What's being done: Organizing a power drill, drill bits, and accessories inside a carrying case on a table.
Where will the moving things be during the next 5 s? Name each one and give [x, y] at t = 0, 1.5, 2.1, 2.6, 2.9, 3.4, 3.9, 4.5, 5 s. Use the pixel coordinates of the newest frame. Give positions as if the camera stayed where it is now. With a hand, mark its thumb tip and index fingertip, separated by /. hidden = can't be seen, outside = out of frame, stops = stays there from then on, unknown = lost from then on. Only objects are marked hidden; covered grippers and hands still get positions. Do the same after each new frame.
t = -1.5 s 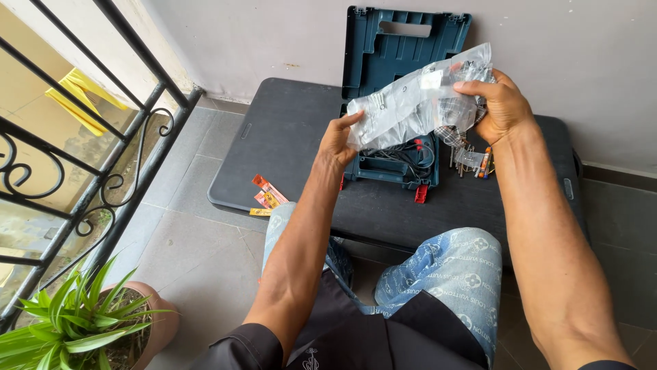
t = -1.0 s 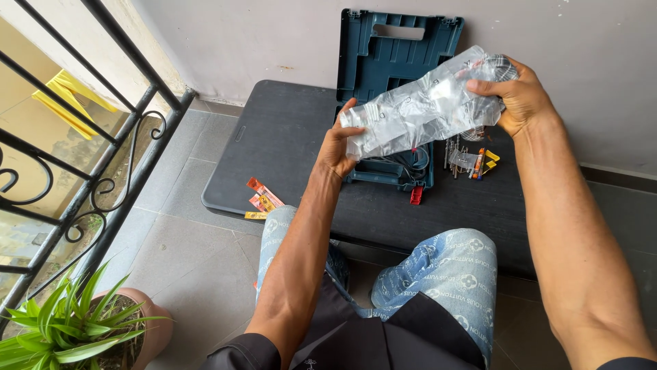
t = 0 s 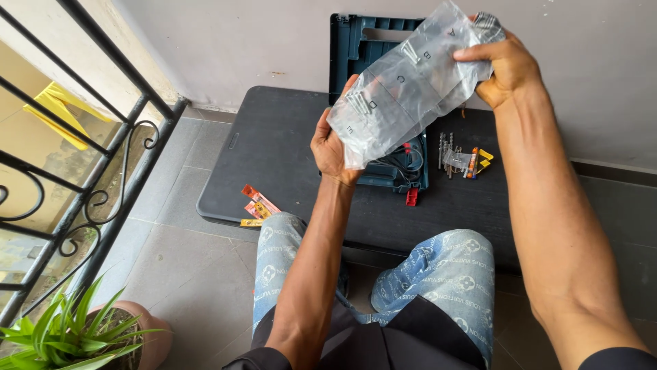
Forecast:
clear plastic bag of screws: [407, 87] [375, 146] [371, 113] [363, 146] [379, 136] [384, 141] [394, 144] [397, 145] [394, 131]
plaid cloth: [485, 36] [393, 99] [385, 119] [392, 103] [407, 111] [436, 173] [432, 181] [463, 171] [452, 175]
left hand: [326, 111]/[355, 80] [355, 117]/[371, 105] [340, 112]/[364, 103] [349, 117]/[368, 101] [354, 124]/[378, 89] [341, 119]/[383, 102] [324, 103]/[384, 110] [353, 140]/[361, 121] [316, 110]/[352, 111]
right hand: [461, 53]/[467, 21] [380, 132]/[371, 119] [370, 156]/[354, 147] [374, 126]/[362, 117] [397, 146]/[382, 135] [456, 123]/[433, 134] [443, 138]/[436, 131] [454, 126]/[451, 125] [451, 130]/[449, 131]

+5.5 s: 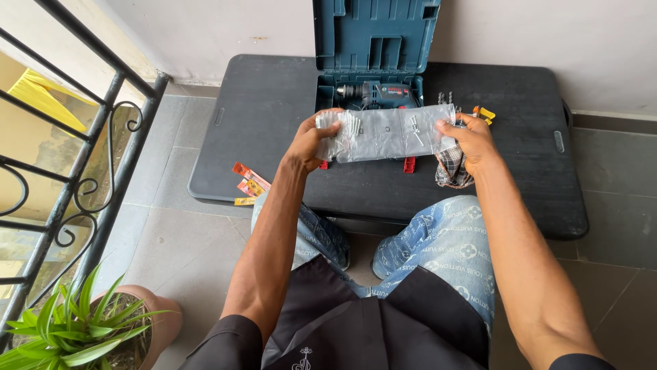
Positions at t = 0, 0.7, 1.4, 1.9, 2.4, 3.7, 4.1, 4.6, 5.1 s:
clear plastic bag of screws: [386, 135] [381, 96] [362, 126] [345, 127] [344, 130] [346, 119] [383, 125] [435, 125] [444, 122]
plaid cloth: [452, 164] [440, 149] [453, 114] [365, 118] [383, 103] [449, 120] [478, 136] [490, 174] [490, 184]
left hand: [339, 125]/[343, 114] [313, 94]/[338, 76] [312, 102]/[377, 94] [318, 108]/[351, 94] [309, 105]/[366, 94] [304, 88]/[376, 85] [346, 88]/[415, 96] [404, 87]/[467, 105] [414, 85]/[475, 105]
right hand: [439, 124]/[439, 121] [453, 79]/[443, 73] [461, 90]/[466, 80] [343, 136]/[338, 111] [379, 115]/[377, 92] [473, 101]/[481, 91] [495, 130]/[502, 116] [507, 166]/[511, 160] [501, 139]/[517, 136]

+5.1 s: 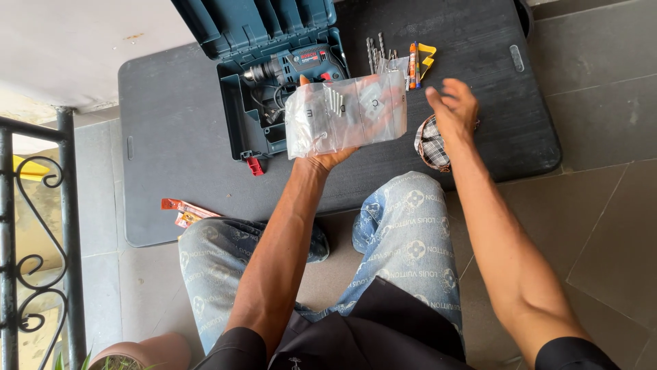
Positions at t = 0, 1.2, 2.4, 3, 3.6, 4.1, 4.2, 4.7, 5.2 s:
clear plastic bag of screws: [347, 114] [337, 155] [336, 122] [326, 132] [300, 151] [290, 155] [289, 152] [300, 156] [275, 113]
left hand: [296, 84]/[375, 81] [271, 129]/[352, 120] [283, 152]/[303, 139] [276, 150]/[273, 143] [289, 135]/[289, 131] [286, 138]/[286, 130] [280, 140]/[284, 131] [269, 142]/[268, 141] [240, 99]/[240, 99]
right hand: [428, 96]/[446, 83] [402, 124]/[399, 117] [347, 85]/[344, 50] [362, 89]/[364, 61] [296, 135]/[293, 107] [291, 153]/[282, 105] [300, 146]/[295, 105] [309, 140]/[312, 129] [286, 108]/[290, 83]

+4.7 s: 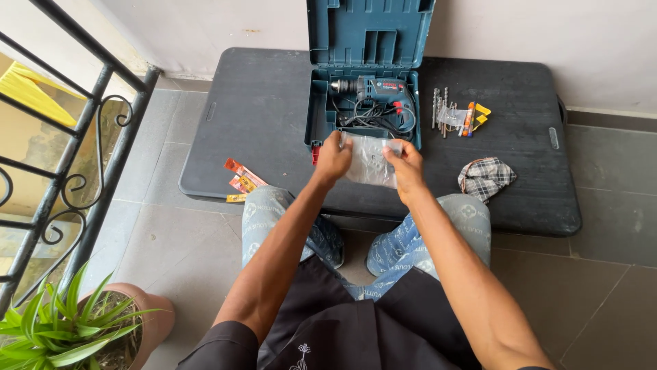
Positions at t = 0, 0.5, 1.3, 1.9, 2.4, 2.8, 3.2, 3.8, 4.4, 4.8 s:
clear plastic bag of screws: [371, 160] [363, 122] [349, 80] [345, 92] [348, 89] [348, 96] stops
left hand: [351, 139]/[347, 138] [338, 96]/[336, 96] [341, 69]/[336, 74] [344, 76]/[341, 82] [348, 85]/[340, 72] [342, 95]/[341, 87] [338, 96]/[342, 94] [329, 105]/[336, 106] [335, 106]/[334, 106] [343, 99]/[346, 73]
right hand: [385, 148]/[389, 141] [375, 116]/[383, 97] [347, 68]/[359, 57] [351, 86]/[349, 76] [353, 107]/[349, 89] [355, 111]/[349, 90] [356, 112]/[349, 93] [354, 113]/[342, 108] [348, 115]/[348, 94] [353, 95]/[351, 73]

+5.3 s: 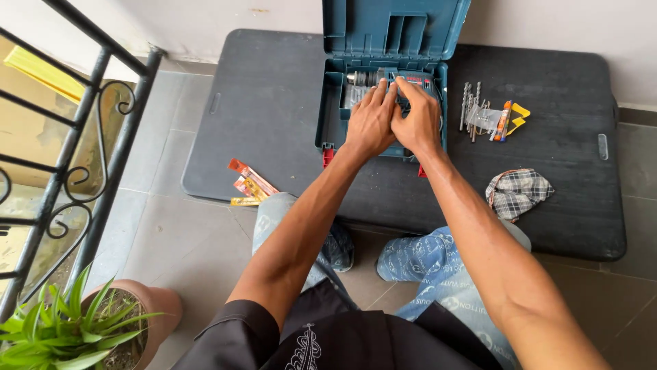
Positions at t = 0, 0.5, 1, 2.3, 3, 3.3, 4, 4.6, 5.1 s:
plaid cloth: [517, 193] [517, 193] [524, 204] [501, 137] [377, 122] [337, 125] [276, 161] [272, 166] [269, 175]
bunch of small yellow and orange packets: [247, 191] [247, 191] [247, 191] [247, 191] [247, 191] [247, 191] [247, 191] [247, 191] [257, 205]
left hand: [396, 121]/[393, 81] [458, 141]/[465, 98] [531, 181]/[522, 153] [491, 103]/[490, 111] [381, 135]/[365, 107] [332, 125]/[320, 120] [238, 187]/[233, 192] [250, 211]/[239, 215] [265, 208]/[248, 210]
right hand: [398, 103]/[399, 76] [473, 137]/[491, 107] [557, 193]/[573, 183] [538, 129]/[535, 115] [409, 101]/[415, 102] [350, 124]/[343, 112] [266, 161]/[268, 152] [262, 177]/[269, 161] [271, 208]/[274, 175]

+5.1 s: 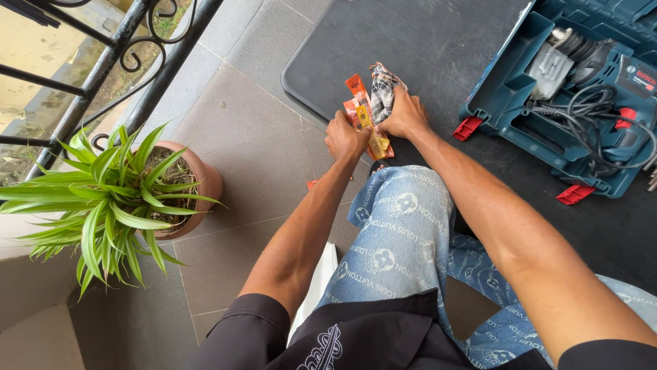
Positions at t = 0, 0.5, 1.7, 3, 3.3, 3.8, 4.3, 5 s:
plaid cloth: [384, 91] [413, 79] outside outside outside outside [576, 267] [644, 217]
long orange drill bit sleeve: [368, 113] [392, 93] [626, 127] outside outside outside outside outside
bunch of small yellow and orange packets: [361, 120] [364, 119] [385, 156] stops
left hand: [369, 128]/[349, 122] [371, 121]/[353, 118] [656, 18]/outside outside outside outside outside outside
right hand: [376, 131]/[395, 95] [397, 110]/[410, 87] outside outside outside outside outside/[649, 217] outside

